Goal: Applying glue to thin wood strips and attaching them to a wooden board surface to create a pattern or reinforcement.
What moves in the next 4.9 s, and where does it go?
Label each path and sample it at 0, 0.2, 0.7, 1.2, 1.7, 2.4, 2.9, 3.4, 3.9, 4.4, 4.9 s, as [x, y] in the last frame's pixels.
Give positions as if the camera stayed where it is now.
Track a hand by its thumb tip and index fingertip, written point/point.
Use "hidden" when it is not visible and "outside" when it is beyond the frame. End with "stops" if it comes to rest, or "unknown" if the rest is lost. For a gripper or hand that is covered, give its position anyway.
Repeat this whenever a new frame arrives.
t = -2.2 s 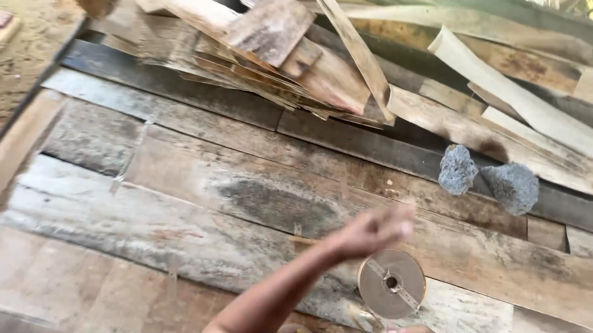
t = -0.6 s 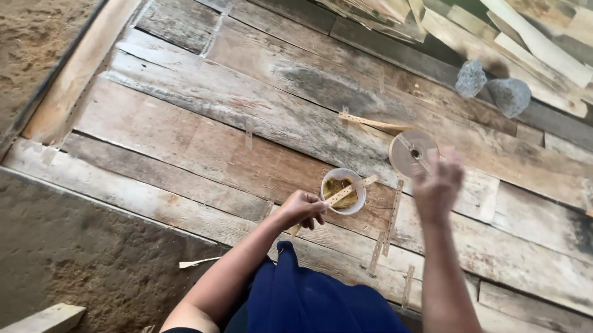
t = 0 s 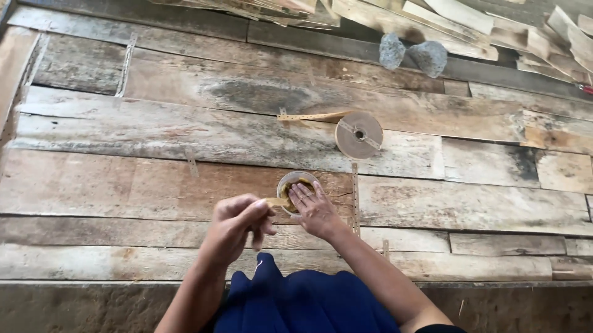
perforated brown paper tape strip: [276, 202] [263, 215] [360, 224] [423, 239] [541, 219] [530, 209] [510, 226] [577, 291] outside [533, 267] [524, 261]
clear plastic cup with yellow-brown glue sponge: [298, 192] [298, 192] [298, 192] [298, 192] [298, 192] [437, 188] [443, 196] stops
left hand: [264, 202]/[271, 210] [257, 210]/[274, 200] [346, 263]/[360, 260] [396, 248]/[399, 230] [282, 195]/[258, 191] [442, 185]/[434, 184] [516, 201]/[511, 198] outside outside [469, 249]/[473, 234] [463, 249]/[465, 232]
right hand: [291, 217]/[291, 190] [297, 221]/[293, 191] [370, 199]/[349, 198] [458, 229]/[438, 223] [550, 212]/[532, 201] [532, 216]/[517, 193] [510, 248]/[489, 230] [519, 255]/[507, 247] outside/[562, 270] [540, 271]/[534, 272] [522, 253]/[516, 253]

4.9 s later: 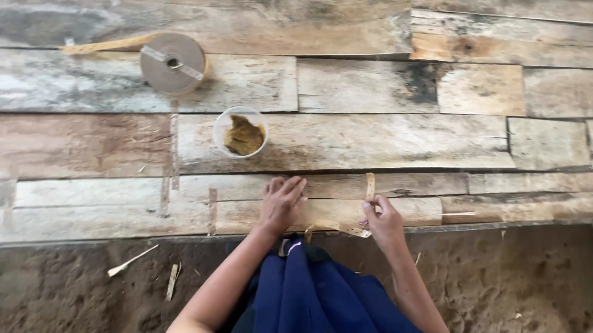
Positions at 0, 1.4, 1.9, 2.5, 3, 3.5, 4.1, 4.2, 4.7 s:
perforated brown paper tape strip: [368, 213] [312, 213] [311, 217] [311, 204] [309, 212] [308, 209] [308, 207] stops
left hand: [305, 199]/[306, 180] [284, 189]/[310, 164] [292, 193]/[311, 169] [289, 189]/[308, 170] [307, 182]/[310, 170] [311, 185]/[311, 168] [309, 204]/[308, 170] stops
right hand: [365, 204]/[365, 204] [309, 183]/[306, 184] [305, 186]/[304, 189] [308, 212]/[307, 208] [309, 215]/[317, 213] [301, 214]/[309, 215] [306, 216]/[314, 215] [306, 217]/[313, 216] [302, 213]/[306, 211]

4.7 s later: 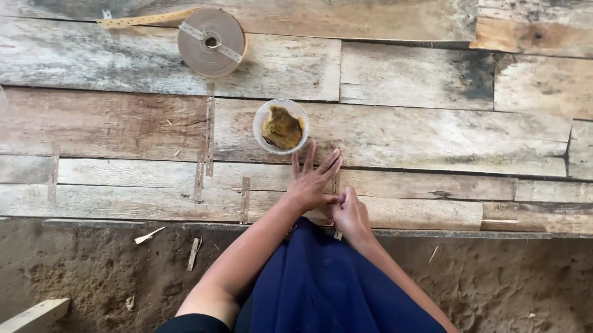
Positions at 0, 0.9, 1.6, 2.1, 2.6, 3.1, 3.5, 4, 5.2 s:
perforated brown paper tape strip: [337, 196] [385, 162] [392, 133] [387, 169] [371, 206] [319, 182] [282, 159] [281, 116] [194, 117]
left hand: [337, 200]/[341, 159] [334, 203]/[332, 153] [337, 198]/[335, 147] [341, 193]/[340, 151] [340, 216]/[362, 179] [305, 195]/[307, 174] [257, 177]/[265, 163] [254, 146]/[259, 134] [216, 131]/[214, 67]
right hand: [331, 206]/[336, 204] [333, 174]/[356, 155] [337, 144]/[362, 123] [343, 198]/[356, 172] [385, 213]/[378, 191] [340, 181]/[326, 165] [330, 145]/[307, 127] [312, 92]/[318, 58] [272, 141]/[257, 105]

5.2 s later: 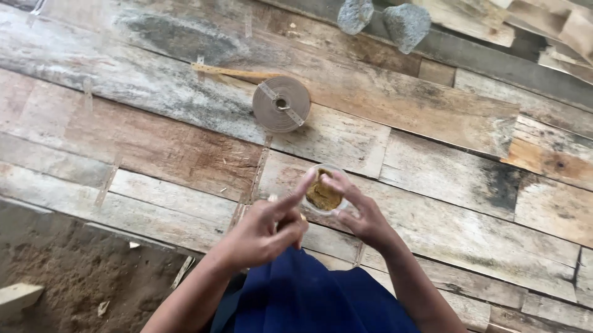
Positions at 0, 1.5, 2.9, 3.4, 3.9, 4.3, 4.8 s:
perforated brown paper tape strip: [289, 211] [465, 155] [439, 78] [443, 72] [432, 71] [445, 77] [444, 77]
left hand: [305, 227]/[320, 172] [405, 109]/[412, 83] [406, 98]/[411, 73] [406, 99]/[412, 75] [397, 89]/[412, 74] stops
right hand: [329, 220]/[320, 182] [468, 155]/[458, 151] [422, 86]/[435, 77] [428, 79]/[441, 73] [427, 71]/[426, 74] [426, 90]/[443, 81] [424, 91]/[441, 83]

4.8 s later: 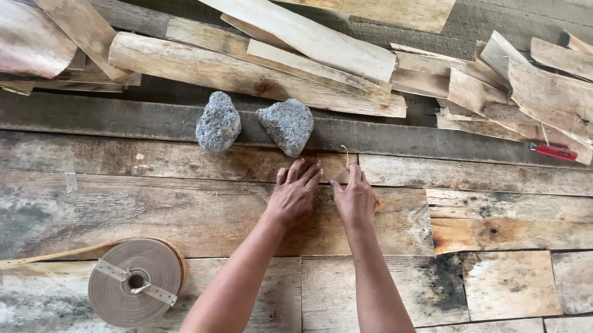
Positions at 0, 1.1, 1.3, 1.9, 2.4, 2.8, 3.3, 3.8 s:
perforated brown paper tape strip: [349, 165] [322, 170] [323, 173] [320, 178] [328, 192] [329, 197] [331, 216] [321, 219]
left hand: [308, 193]/[319, 173] [304, 182]/[322, 154] [306, 181]/[323, 152] [314, 189]/[321, 155] [313, 189]/[326, 160] [302, 191]/[325, 162] [304, 193]/[324, 166] [307, 188]/[321, 169]
right hand: [334, 183]/[349, 170] [321, 175]/[318, 174] [322, 176]/[319, 175] [323, 178]/[321, 175] [328, 185]/[325, 184] [334, 199]/[341, 187] [331, 221]/[338, 215] [319, 229]/[319, 235]

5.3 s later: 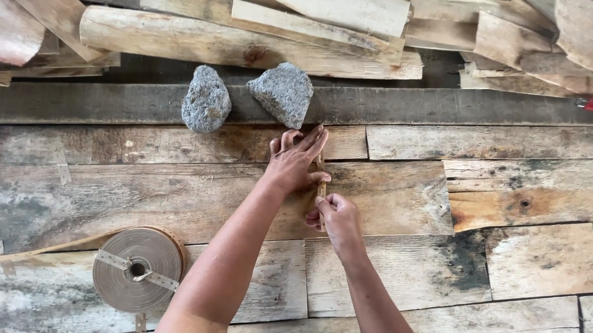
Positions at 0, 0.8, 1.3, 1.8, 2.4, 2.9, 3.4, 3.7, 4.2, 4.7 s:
perforated brown paper tape strip: [322, 183] [360, 113] [355, 96] [352, 138] [379, 136] [368, 140] stops
left hand: [325, 177]/[324, 135] [326, 178]/[325, 126] [328, 182]/[324, 126] [329, 161]/[332, 129] [340, 154]/[356, 125] [342, 140]/[369, 106] [341, 147]/[369, 111] [333, 145]/[366, 111] [345, 147]/[365, 113] [335, 147]/[365, 126]
right hand: [319, 200]/[317, 209] [336, 142]/[358, 125] [320, 123]/[353, 108] [325, 173]/[357, 148] [382, 128]/[376, 133] [363, 129]/[360, 133] [363, 135]/[358, 133] [365, 133]/[360, 135] [364, 134]/[359, 135] [371, 154]/[364, 163]

